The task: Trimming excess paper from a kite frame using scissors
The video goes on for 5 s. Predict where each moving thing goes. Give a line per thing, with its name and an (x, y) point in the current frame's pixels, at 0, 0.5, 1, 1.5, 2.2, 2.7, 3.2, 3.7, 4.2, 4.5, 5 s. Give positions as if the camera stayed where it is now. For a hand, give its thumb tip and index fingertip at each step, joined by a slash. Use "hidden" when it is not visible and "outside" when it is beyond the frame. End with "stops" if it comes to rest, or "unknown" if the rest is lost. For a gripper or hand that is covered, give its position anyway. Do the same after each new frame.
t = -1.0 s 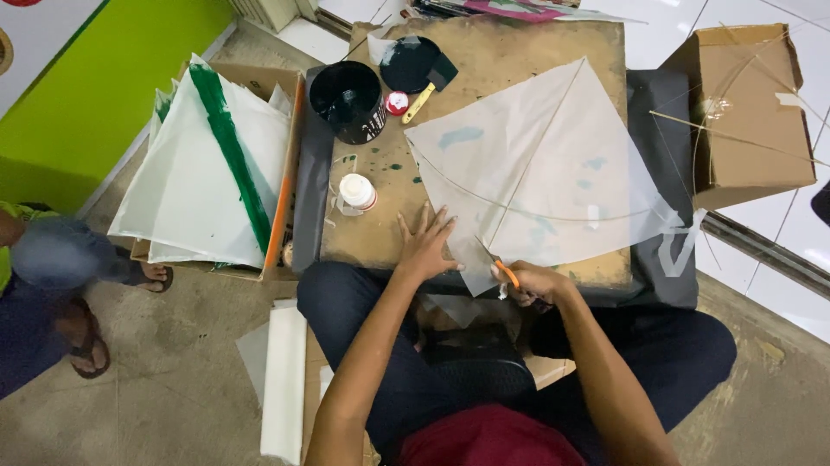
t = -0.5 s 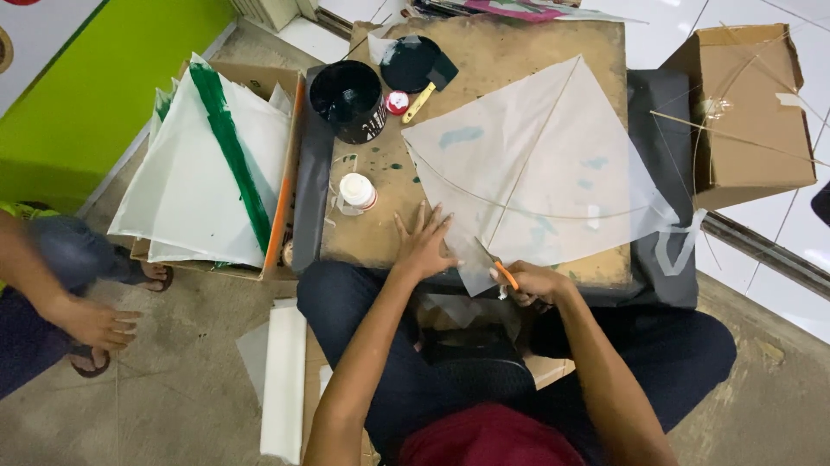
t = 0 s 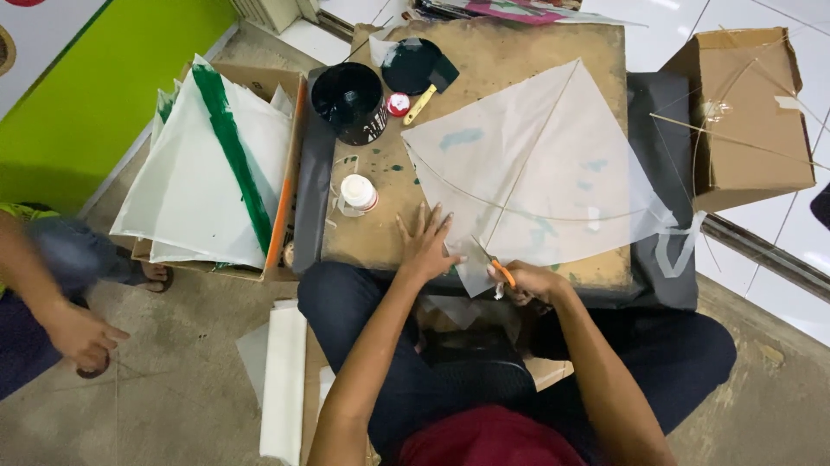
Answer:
orange-handled scissors: (498, 265) (498, 267) (497, 266) (495, 264) (517, 280) (506, 268) (498, 264) (494, 262) stops
right hand: (484, 272)/(499, 291) (485, 278)/(499, 292) (485, 281)/(501, 290) (481, 273)/(500, 287) (516, 289)/(539, 307) (495, 267)/(509, 298) (487, 269)/(501, 292) (484, 273)/(503, 289) (483, 276)/(502, 290) stops

